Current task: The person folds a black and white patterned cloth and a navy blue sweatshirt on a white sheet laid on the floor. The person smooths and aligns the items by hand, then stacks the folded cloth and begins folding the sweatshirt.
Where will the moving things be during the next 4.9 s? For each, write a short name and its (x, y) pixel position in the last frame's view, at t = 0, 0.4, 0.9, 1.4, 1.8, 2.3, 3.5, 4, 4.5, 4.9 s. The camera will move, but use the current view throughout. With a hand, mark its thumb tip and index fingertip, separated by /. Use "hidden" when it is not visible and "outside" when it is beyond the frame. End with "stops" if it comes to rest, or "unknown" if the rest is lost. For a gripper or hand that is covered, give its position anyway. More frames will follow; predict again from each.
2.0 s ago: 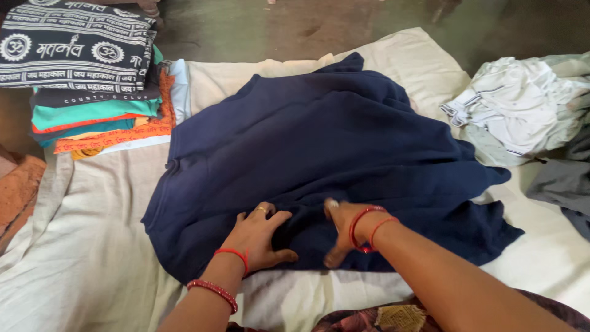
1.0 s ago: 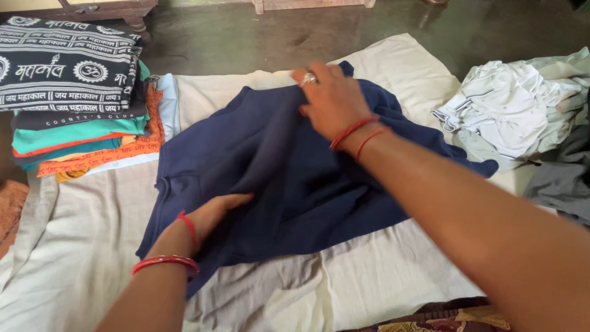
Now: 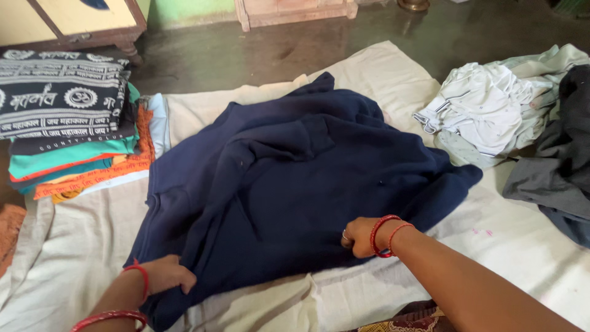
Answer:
navy blue sweatshirt: (290, 189) (294, 185) (301, 193) (297, 187) (301, 186) (309, 176) (298, 162) (304, 163) (309, 152) (304, 151)
left hand: (193, 286)/(188, 277) (291, 271)/(292, 244) (327, 289)/(323, 257) (301, 285)/(297, 259) (353, 273)/(350, 253) (396, 261)/(403, 249) (368, 137)/(365, 124) (363, 126)/(359, 119) (346, 94)/(341, 88) (380, 128)/(365, 107)
right hand: (362, 246)/(349, 244) (383, 254)/(366, 237) (429, 236)/(407, 230) (465, 214)/(446, 211) (471, 202)/(465, 193) (467, 195)/(474, 183) (381, 110)/(383, 118) (392, 104)/(405, 98) (398, 100)/(410, 78) (393, 110)/(406, 108)

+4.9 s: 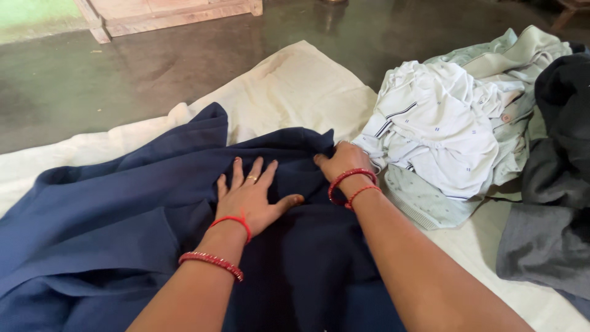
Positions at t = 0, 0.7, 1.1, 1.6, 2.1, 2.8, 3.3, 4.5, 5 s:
navy blue sweatshirt: (171, 267) (183, 264) (183, 267) outside outside (129, 305) (134, 302) (149, 297) (147, 284)
left hand: (297, 201)/(273, 164) (282, 173)/(281, 159) (259, 208)/(250, 182) (94, 305)/(37, 258) outside (13, 219)/(16, 217) (89, 212)/(103, 225) (56, 201)/(65, 189) (126, 203)/(133, 183)
right hand: (316, 161)/(337, 154) (303, 149)/(308, 127) (286, 173)/(292, 151) (175, 279)/(156, 214) outside (99, 244)/(98, 234) (125, 238)/(127, 228) (175, 185)/(161, 173) (214, 167)/(207, 158)

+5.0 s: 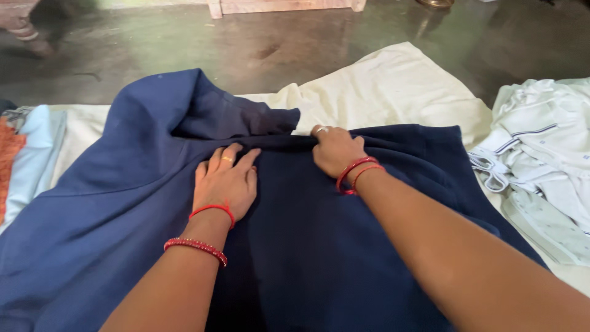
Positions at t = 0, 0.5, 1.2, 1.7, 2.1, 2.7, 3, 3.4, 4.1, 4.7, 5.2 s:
navy blue sweatshirt: (254, 249) (248, 246) (274, 235) (272, 224) (276, 228) (272, 270) (275, 282) outside outside outside outside
left hand: (253, 167)/(257, 148) (253, 171)/(251, 149) (367, 173)/(359, 147) (370, 174)/(365, 148) (357, 171)/(351, 153) (308, 222)/(305, 190) (294, 280)/(290, 237) outside outside outside outside
right hand: (326, 147)/(317, 137) (361, 136)/(357, 122) (388, 146)/(381, 138) (436, 131)/(432, 120) (369, 164)/(373, 144) (339, 229)/(347, 198) (315, 296)/(325, 247) outside outside/(254, 276) outside outside

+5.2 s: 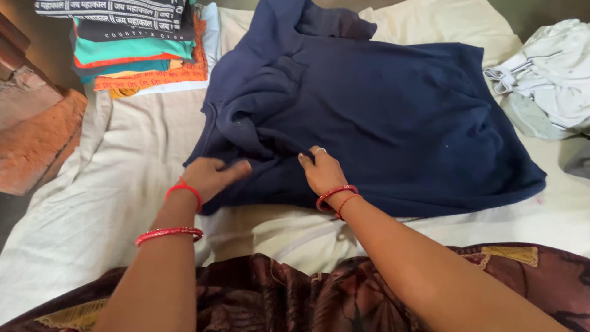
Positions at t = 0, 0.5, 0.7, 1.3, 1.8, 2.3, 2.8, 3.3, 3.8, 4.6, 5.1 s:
navy blue sweatshirt: (350, 127) (355, 133) (354, 129) (340, 124) (339, 120) (352, 119) (357, 121) (357, 110) (363, 113) (366, 112) (394, 101)
left hand: (248, 171)/(225, 182) (209, 189)/(199, 185) (203, 150)/(207, 158) (216, 158)/(200, 165) (310, 170)/(316, 151) (342, 160)/(346, 155) (332, 144)/(319, 147) (328, 137)/(313, 136) (363, 154)/(366, 140) (409, 152)/(411, 134) (440, 135)/(421, 132)
right hand: (301, 154)/(309, 155) (309, 156)/(316, 165) (309, 141)/(317, 138) (294, 130)/(309, 138) (313, 166)/(322, 151) (351, 163)/(355, 159) (441, 147)/(437, 150) (423, 148)/(422, 141) (413, 142)/(411, 128) (448, 162)/(444, 148) (533, 131)/(531, 125)

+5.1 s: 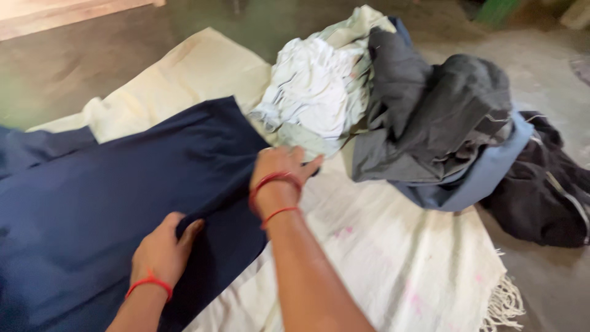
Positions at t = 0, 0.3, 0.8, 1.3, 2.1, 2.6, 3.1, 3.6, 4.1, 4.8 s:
navy blue sweatshirt: (101, 235) (103, 222) (113, 223) (104, 235) (93, 255) (69, 275) (69, 281) (30, 304) (4, 304) (25, 308)
left hand: (199, 223)/(185, 224) (193, 227)/(188, 221) (215, 242)/(208, 225) (217, 251)/(207, 227) (71, 319)/(61, 313) outside/(90, 305) outside/(83, 318) outside outside outside
right hand: (271, 174)/(271, 165) (259, 175)/(253, 156) (213, 200)/(215, 175) (212, 201)/(222, 175) (130, 278)/(134, 241) (103, 315)/(98, 275) outside/(87, 302) outside outside outside

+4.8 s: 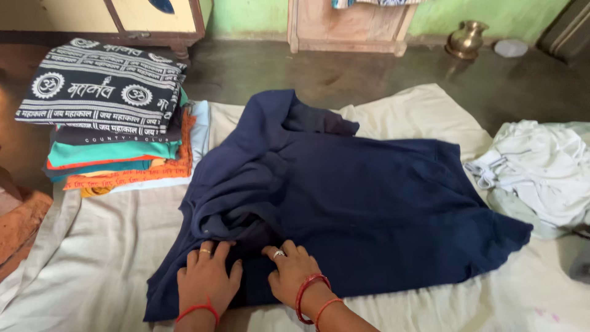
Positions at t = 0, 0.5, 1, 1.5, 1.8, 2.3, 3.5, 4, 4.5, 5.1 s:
navy blue sweatshirt: (323, 217) (333, 209) (322, 201) (332, 220) (332, 217) (331, 218) (330, 217) (334, 220) (328, 224) (332, 218)
left hand: (237, 265)/(229, 243) (249, 207)/(240, 198) (234, 201)/(207, 198) (251, 172)/(238, 155) (257, 241)/(242, 202) (215, 223)/(211, 206) (200, 278)/(214, 260) (240, 260)/(249, 242) (270, 256)/(274, 234) (266, 254)/(271, 228)
right hand: (277, 274)/(266, 253) (257, 184)/(272, 164) (253, 195)/(251, 199) (248, 169)/(263, 148) (307, 111)/(316, 96) (392, 171)/(398, 158) (320, 240)/(317, 211) (305, 273)/(293, 247) (293, 252)/(287, 230) (343, 238)/(346, 213)

